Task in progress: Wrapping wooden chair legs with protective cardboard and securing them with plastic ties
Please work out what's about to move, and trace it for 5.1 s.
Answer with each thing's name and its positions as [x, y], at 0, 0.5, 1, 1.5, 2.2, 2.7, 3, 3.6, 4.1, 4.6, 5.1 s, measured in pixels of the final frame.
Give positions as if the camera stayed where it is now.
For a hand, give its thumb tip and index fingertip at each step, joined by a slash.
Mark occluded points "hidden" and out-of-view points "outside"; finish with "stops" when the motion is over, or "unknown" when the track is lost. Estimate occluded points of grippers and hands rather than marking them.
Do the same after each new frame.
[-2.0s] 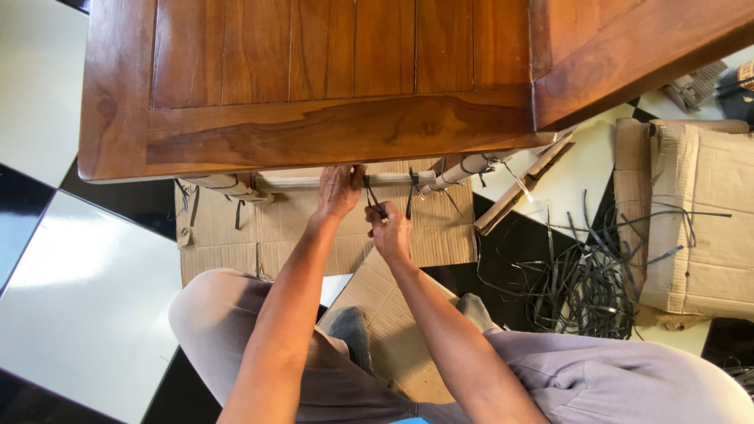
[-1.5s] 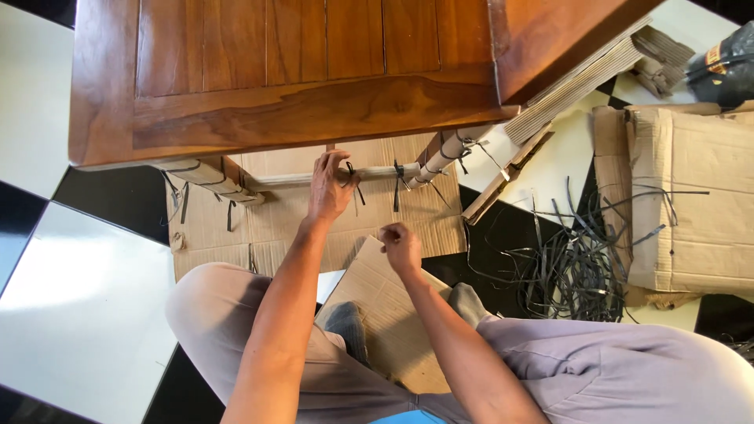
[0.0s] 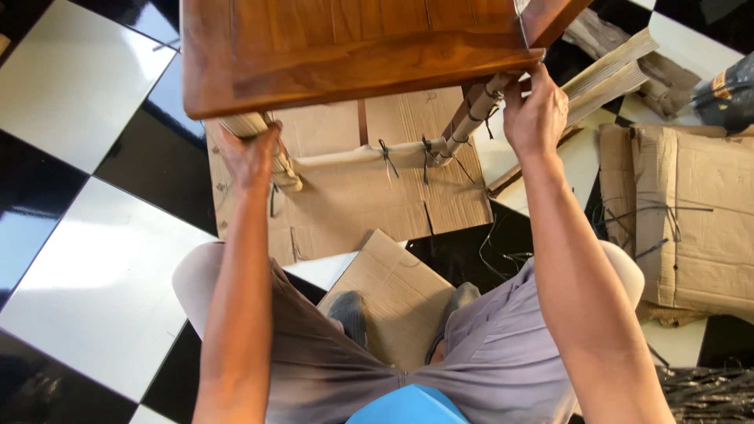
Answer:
large flat cardboard sheet: [348, 177] [361, 184] [356, 178] stops
black plastic tie: hidden hidden hidden [482, 239] [459, 219] [413, 214] [388, 212] [384, 200] [370, 202] [372, 193] [365, 169]
left hand: [276, 129]/[237, 107] [296, 153]/[250, 145] [425, 202]/[401, 183] [463, 243]/[459, 234] [461, 214]/[459, 215] [414, 201]/[412, 204] [377, 186]/[375, 191] [357, 166]/[357, 166] [355, 159]/[354, 162] [354, 174]/[355, 174] [357, 163]/[359, 160]
right hand: [513, 78]/[515, 70] [516, 85]/[521, 67] [492, 217]/[491, 218] [476, 265]/[479, 255] [458, 224]/[460, 222] [420, 217]/[419, 221] [394, 216]/[396, 223] [389, 200]/[383, 207] [368, 176]/[367, 180] [363, 182]/[362, 187] [368, 154]/[372, 164]

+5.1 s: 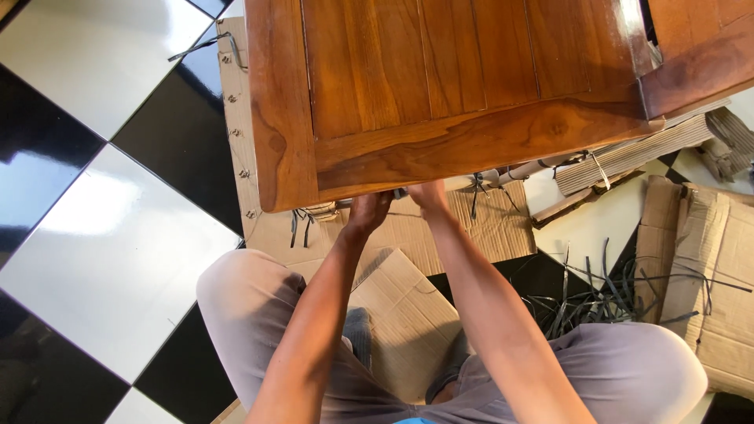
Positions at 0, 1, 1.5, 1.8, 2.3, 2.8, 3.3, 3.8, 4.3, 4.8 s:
black plastic tie: [398, 194] [393, 200] [394, 206] [395, 205] [400, 211] [397, 204] [398, 192] stops
right hand: [406, 180]/[407, 191] [400, 209]/[407, 199] [391, 208]/[388, 213] [397, 218]/[400, 216] [404, 215]/[402, 210] [396, 211]/[395, 211] [404, 195]/[400, 191] [406, 198]/[402, 196] [404, 196]/[399, 204] [405, 191]/[399, 201]

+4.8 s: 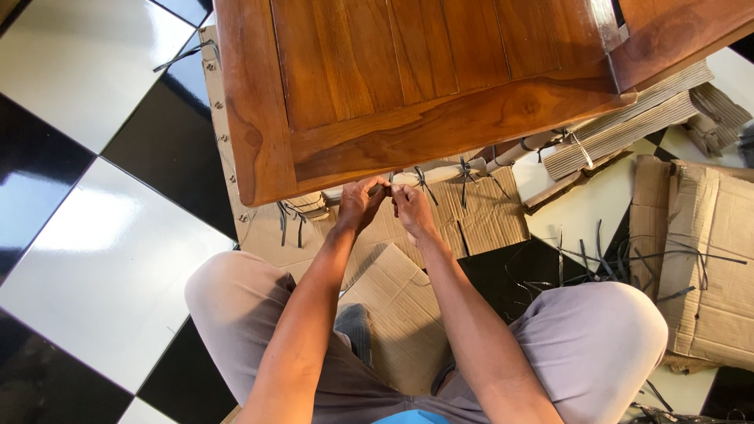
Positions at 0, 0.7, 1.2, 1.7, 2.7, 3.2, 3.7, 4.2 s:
left hand: [387, 191]/[390, 187] [379, 176]/[375, 180] [360, 167]/[352, 161] [363, 170]/[362, 161] [388, 187]/[382, 182] [390, 186]/[380, 189] [389, 176]/[384, 182] [391, 183]/[384, 190]
right hand: [395, 186]/[389, 196] [397, 185]/[393, 190] [396, 198]/[394, 198] [397, 204]/[395, 201] [394, 182]/[390, 185] [394, 185]/[397, 183] [393, 189]/[389, 184] [390, 191]/[388, 186]

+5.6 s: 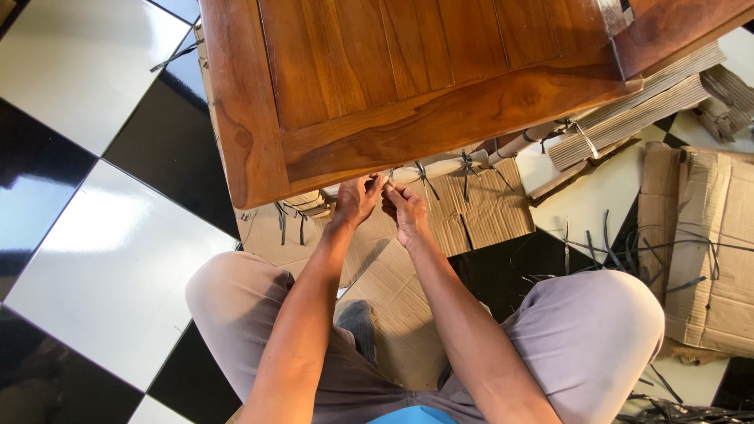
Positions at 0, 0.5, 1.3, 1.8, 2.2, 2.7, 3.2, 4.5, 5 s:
left hand: [383, 181]/[377, 183] [373, 168]/[369, 169] [375, 170]/[371, 171] [383, 179]/[375, 182] [390, 188]/[380, 179] [413, 196]/[403, 171] [499, 261]/[499, 259] [518, 295]/[519, 293] [522, 291]/[522, 289]
right hand: [386, 188]/[386, 187] [386, 197]/[387, 200] [388, 208]/[387, 212] [390, 214]/[392, 219] [396, 222]/[396, 224] [422, 246]/[422, 245] [482, 286]/[478, 283] [560, 312]/[565, 302] [556, 310]/[558, 299]

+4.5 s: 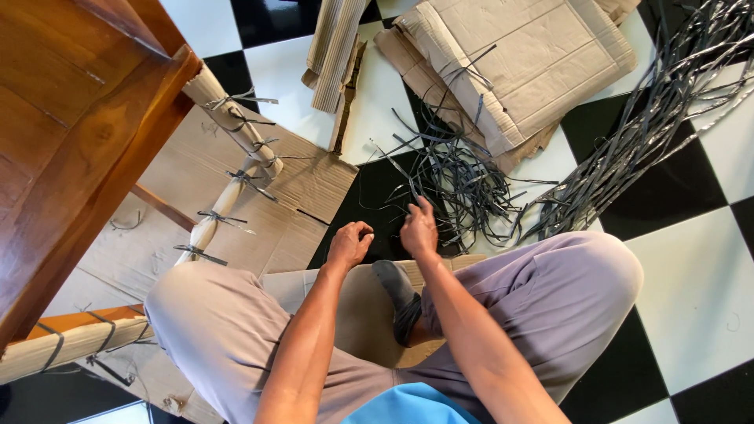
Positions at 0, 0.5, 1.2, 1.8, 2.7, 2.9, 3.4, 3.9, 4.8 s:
black plastic tie: [412, 188] [407, 195] [324, 204] [225, 239] [219, 294] [210, 296] [178, 300] [155, 301] [127, 282]
left hand: [369, 237]/[371, 233] [367, 232]/[369, 229] [331, 219]/[333, 220] [278, 285]/[282, 283] [156, 280]/[142, 276] [157, 274]/[146, 273] [138, 291]/[139, 281] [133, 301]/[120, 293] [149, 290]/[141, 285]
right hand: [410, 219]/[410, 207] [409, 219]/[406, 208] [336, 217]/[336, 213] [235, 255]/[241, 258] [192, 283]/[196, 280] [169, 280]/[173, 275] [164, 290]/[165, 285] [170, 301]/[165, 302] [110, 266]/[120, 263]

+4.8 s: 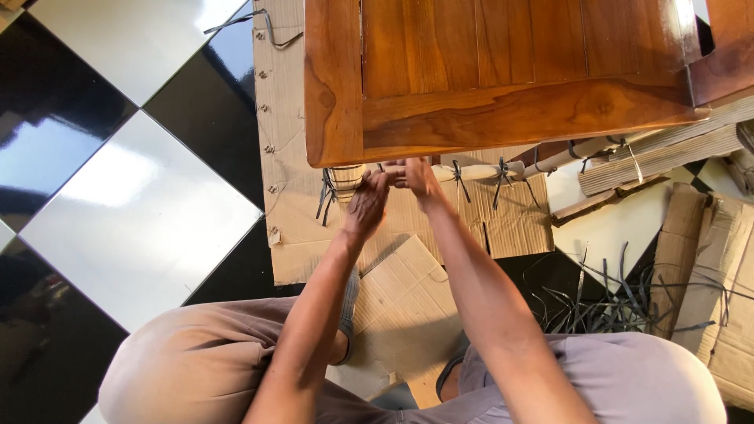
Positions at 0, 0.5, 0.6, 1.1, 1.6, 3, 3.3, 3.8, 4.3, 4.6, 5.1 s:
black plastic tie: [382, 171] [383, 194] [383, 193] [384, 185] [384, 184] [388, 206] [392, 194] [393, 185] stops
left hand: [384, 190]/[390, 184] [377, 198]/[389, 157] [379, 195]/[385, 160] [384, 188]/[382, 166] [384, 184]/[383, 169] [389, 185]/[394, 182] stops
right hand: [397, 155]/[389, 154] [397, 196]/[397, 189] [389, 197]/[391, 185] [385, 195]/[388, 186] [388, 193]/[384, 189] [389, 219]/[382, 206] [396, 207]/[388, 202] [400, 186]/[397, 187] [400, 182]/[404, 185] [395, 187]/[390, 188] [396, 187]/[392, 189]

